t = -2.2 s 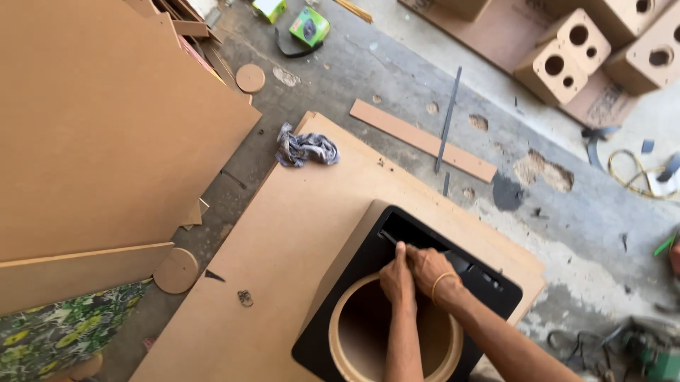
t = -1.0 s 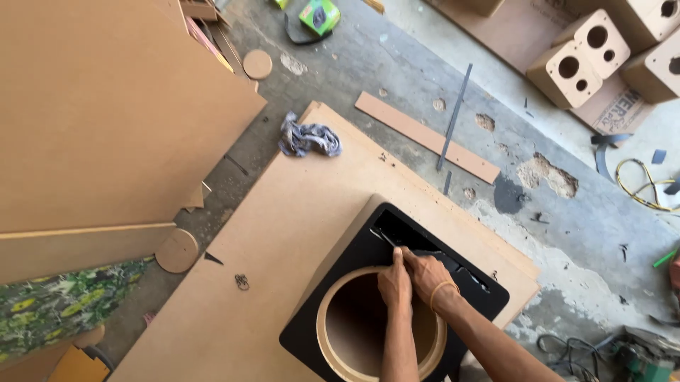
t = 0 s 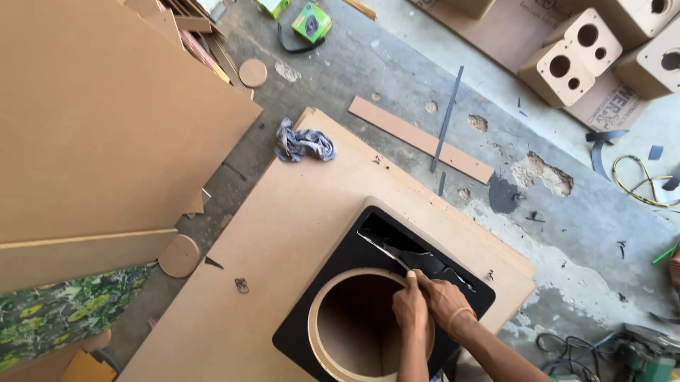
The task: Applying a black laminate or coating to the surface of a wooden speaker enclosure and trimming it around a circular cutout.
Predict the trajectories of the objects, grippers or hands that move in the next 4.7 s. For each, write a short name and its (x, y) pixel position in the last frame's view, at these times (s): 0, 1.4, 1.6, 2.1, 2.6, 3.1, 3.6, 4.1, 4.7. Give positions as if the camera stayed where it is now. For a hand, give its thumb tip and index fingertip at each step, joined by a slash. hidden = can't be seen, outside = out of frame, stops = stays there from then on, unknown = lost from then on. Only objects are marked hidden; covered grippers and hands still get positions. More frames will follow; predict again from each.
flat file with green and red handle: (405, 266) (433, 292) (438, 290) (449, 285) (441, 256) (502, 264) (487, 229) (486, 220) (485, 239)
left hand: (408, 271)/(418, 293) (440, 292)/(450, 317) (445, 294)/(454, 318) (448, 291)/(472, 314) (488, 286)/(500, 286) (501, 267)/(516, 246) (483, 241)/(492, 223) (467, 255)/(471, 246) (457, 274)/(460, 265)
right hand: (423, 291)/(414, 272) (454, 313)/(443, 295) (457, 312)/(448, 295) (470, 306)/(458, 286) (438, 262)/(430, 244) (515, 264)/(504, 253) (493, 241)/(475, 232) (491, 232)/(466, 228) (471, 260)/(445, 257)

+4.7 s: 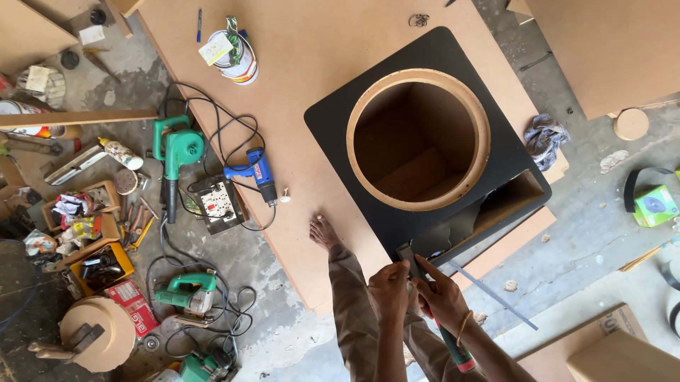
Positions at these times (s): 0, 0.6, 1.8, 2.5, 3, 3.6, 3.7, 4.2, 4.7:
flat file with green and red handle: (433, 305) (432, 307) (429, 317) (429, 307) (430, 311) (459, 273) (458, 269) (453, 255) (520, 225)
left hand: (406, 263)/(404, 267) (403, 260)/(401, 267) (405, 267)/(402, 281) (402, 266)/(406, 284) (393, 266)/(407, 286) (404, 278)/(421, 277) (400, 277)/(418, 276) (399, 273)/(416, 270) (443, 268)/(446, 277)
right hand: (416, 282)/(418, 258) (413, 280)/(417, 256) (414, 283)/(407, 269) (409, 283)/(403, 266) (405, 280)/(399, 266) (422, 284)/(408, 266) (421, 282)/(407, 266) (415, 275)/(403, 263) (478, 241)/(464, 225)

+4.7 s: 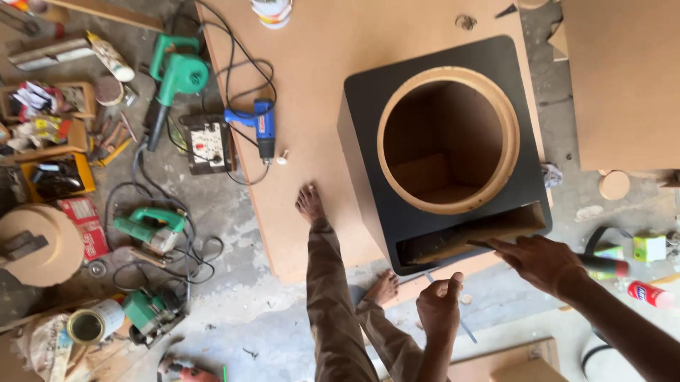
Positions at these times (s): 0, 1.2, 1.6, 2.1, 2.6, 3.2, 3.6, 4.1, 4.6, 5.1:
flat file with green and red handle: (547, 256) (553, 250) (514, 232) (474, 239) (478, 232) (493, 227) (478, 237) (477, 240) (469, 243) (470, 231)
left hand: (458, 275)/(456, 284) (350, 315)/(322, 295) (422, 268)/(383, 248) (424, 268)/(385, 247) (424, 266)/(384, 246) (427, 273)/(390, 247) (427, 255)/(396, 249) (425, 253)/(394, 250) (419, 250)/(396, 248) (430, 251)/(402, 242)
right hand: (500, 259)/(489, 240) (516, 266)/(493, 245) (488, 247)/(467, 241) (450, 258)/(431, 252) (459, 250)/(437, 247) (468, 246)/(442, 242) (451, 253)/(429, 249) (452, 251)/(430, 250) (448, 253)/(427, 249) (453, 249)/(429, 245)

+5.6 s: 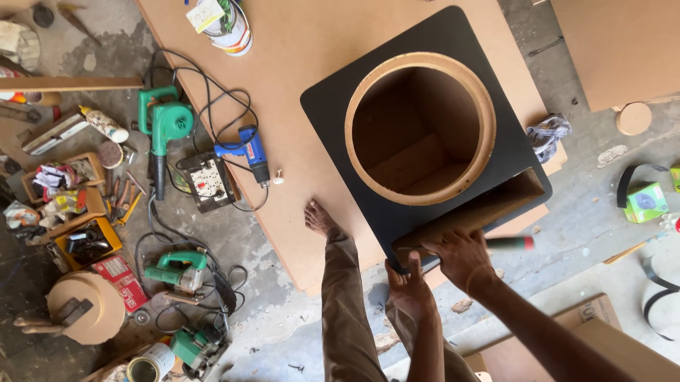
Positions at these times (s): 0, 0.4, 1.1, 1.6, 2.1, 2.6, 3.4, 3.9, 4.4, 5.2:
flat file with green and red handle: (467, 247) (435, 280) (422, 284) (417, 280) (415, 277) (420, 276) (464, 246) (483, 252) (441, 305) (442, 289)
left hand: (418, 254)/(397, 255) (414, 260)/(393, 259) (407, 251)/(407, 261) (416, 254)/(407, 262) (404, 250)/(402, 259) (411, 248)/(406, 258) (406, 233)/(410, 250) (409, 253)/(396, 262) (469, 235)/(462, 242) (480, 170)/(480, 163)
right hand: (447, 249)/(427, 243) (431, 275)/(427, 252) (418, 286)/(409, 256) (413, 286)/(410, 261) (413, 285)/(405, 256) (419, 278)/(412, 253) (435, 250)/(408, 234) (445, 262)/(433, 255) (441, 312)/(444, 292) (439, 286)/(430, 284)

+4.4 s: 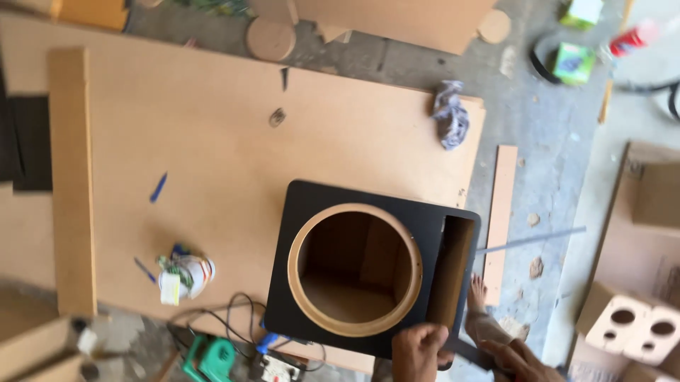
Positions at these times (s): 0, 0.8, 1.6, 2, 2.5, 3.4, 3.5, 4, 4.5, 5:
flat file with green and red handle: (489, 361) (478, 346) (405, 338) (418, 288) (423, 315) (422, 292) (428, 274) (435, 263) (427, 244) (448, 284)
left hand: (444, 325)/(447, 328) (414, 235)/(408, 231) (475, 311)/(465, 300) (402, 203)/(404, 177) (410, 198)/(423, 176) (412, 201)/(431, 176) (414, 201)/(432, 176) (419, 203)/(430, 176) (440, 216)/(425, 174) (444, 220)/(429, 184)
right hand: (493, 370)/(482, 343) (472, 351)/(467, 348) (393, 344)/(408, 339) (414, 285)/(420, 268) (417, 298)/(425, 281) (412, 279)/(426, 252) (419, 261)/(433, 236) (428, 248)/(440, 223) (424, 231)/(435, 215) (450, 282)/(450, 278)

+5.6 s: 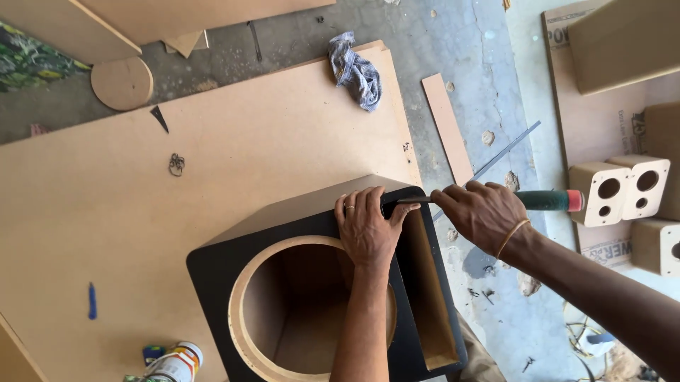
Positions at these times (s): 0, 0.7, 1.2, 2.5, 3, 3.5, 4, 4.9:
flat file with green and red handle: (489, 199) (477, 182) (468, 324) (408, 258) (403, 243) (410, 240) (411, 267) (282, 195)
left hand: (416, 204)/(379, 188) (412, 208)/(383, 188) (378, 194)/(372, 188) (400, 219)/(381, 169) (398, 212)/(385, 172) (401, 207)/(387, 171) (401, 208)/(386, 170) (339, 172)/(369, 136)
right hand: (453, 205)/(436, 192) (442, 209)/(438, 196) (457, 324)/(468, 303) (399, 248)/(409, 224) (396, 235)/(406, 213) (403, 231)/(406, 208) (402, 263)/(414, 239) (317, 176)/(317, 165)

